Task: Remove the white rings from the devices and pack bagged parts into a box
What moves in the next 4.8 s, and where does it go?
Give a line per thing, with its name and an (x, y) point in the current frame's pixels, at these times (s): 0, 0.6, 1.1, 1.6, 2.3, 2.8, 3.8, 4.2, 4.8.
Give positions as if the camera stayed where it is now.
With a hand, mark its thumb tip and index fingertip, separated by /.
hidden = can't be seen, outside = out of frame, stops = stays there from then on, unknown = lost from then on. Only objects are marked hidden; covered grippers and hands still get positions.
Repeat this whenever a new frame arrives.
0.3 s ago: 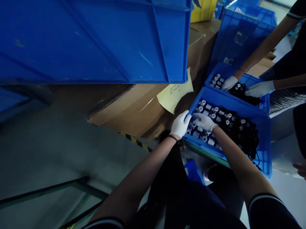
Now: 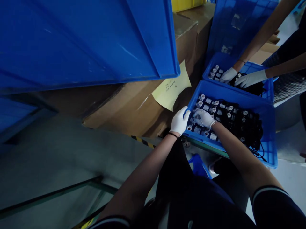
large blue plastic bin: (88, 35) (88, 35) (88, 35) (88, 35) (88, 35) (88, 35) (88, 35) (88, 35) outside
left hand: (189, 111)/(187, 107) (188, 111)/(187, 107) (188, 111)/(188, 107) (188, 111)/(188, 107) (188, 111)/(187, 107) (188, 111)/(187, 107) (187, 111)/(186, 107) (188, 114)/(189, 97) outside
right hand: (194, 120)/(193, 117) (194, 121)/(193, 119) (194, 121)/(193, 120) (195, 124)/(194, 114) (200, 122)/(197, 114) (201, 121)/(198, 115) (193, 120)/(193, 122) (190, 121)/(190, 120) unknown

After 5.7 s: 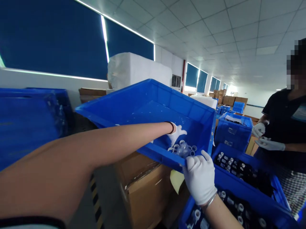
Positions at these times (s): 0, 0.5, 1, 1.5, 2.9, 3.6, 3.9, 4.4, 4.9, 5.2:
large blue plastic bin: (158, 122) (150, 122) (160, 126) (161, 127) (157, 127) (155, 125) (152, 125) (144, 133) (178, 154) (178, 154)
handful of white plastic rings: hidden (146, 146) (146, 146) (155, 150) (172, 148) (169, 137) (168, 132) (172, 112) (213, 188) (210, 186)
small crumpled clear plastic bag: (184, 149) (187, 133) (181, 150) (181, 150) (181, 150) (181, 150) (181, 150) hidden hidden hidden
left hand: (171, 149)/(189, 134) (186, 132)/(187, 135) (133, 140)/(125, 136) (148, 157)/(155, 147) (169, 163)/(168, 160) unknown
right hand: (187, 161)/(188, 165) (189, 170)/(182, 169) (187, 169)/(183, 169) (188, 167)/(182, 168) (188, 166)/(182, 168) (188, 163)/(183, 166) (183, 155)/(182, 161) (182, 141)/(185, 136) (209, 184)/(207, 172) (222, 202)/(223, 194)

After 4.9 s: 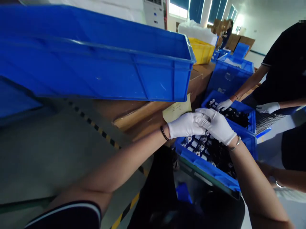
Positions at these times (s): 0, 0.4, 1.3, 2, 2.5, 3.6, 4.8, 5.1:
handful of white plastic rings: (201, 122) (196, 124) (186, 127) stops
left hand: (205, 133)/(208, 130) (199, 129)/(200, 122) (187, 126)/(186, 122) stops
right hand: (197, 120)/(195, 111) (205, 133)/(206, 128) (184, 149)/(179, 145) (184, 149)/(182, 147) (184, 148)/(180, 146) (190, 149)/(188, 148) (184, 148)/(184, 146) (188, 147)/(187, 147)

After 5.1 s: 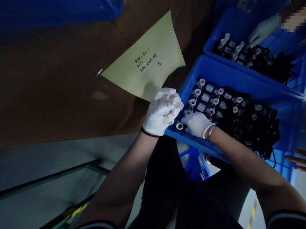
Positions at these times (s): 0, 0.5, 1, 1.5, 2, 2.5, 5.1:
right hand: (186, 126)/(185, 125) (189, 128)/(183, 124) (188, 126)/(181, 123) (186, 124)/(182, 123) (184, 126)/(179, 121) (182, 127)/(180, 123) (196, 112)/(201, 89)

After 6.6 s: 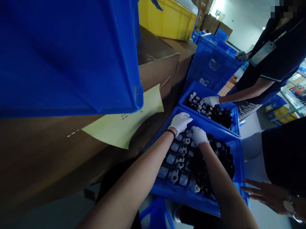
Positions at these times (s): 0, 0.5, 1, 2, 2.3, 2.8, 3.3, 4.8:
handful of white plastic rings: (185, 123) (186, 123) (186, 125) (188, 127) (188, 129) (186, 128) hidden (187, 125)
right hand: (189, 134)/(191, 131) (190, 137)/(196, 134) (192, 137)/(194, 134) (195, 125)/(191, 123) (195, 126)/(191, 126) (193, 129)/(193, 125) (191, 133)/(190, 127) (190, 139)/(190, 137)

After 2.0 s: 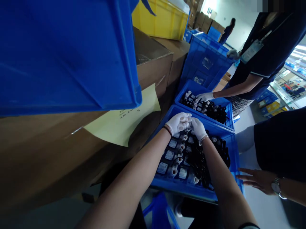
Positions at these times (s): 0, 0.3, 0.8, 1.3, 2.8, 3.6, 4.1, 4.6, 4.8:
right hand: (190, 121)/(187, 120) (191, 122)/(187, 123) (189, 125)/(188, 121) (187, 129)/(186, 124) (186, 135)/(187, 133) (181, 141)/(183, 139) (187, 133)/(188, 133) (186, 139)/(185, 135) (186, 138)/(184, 135)

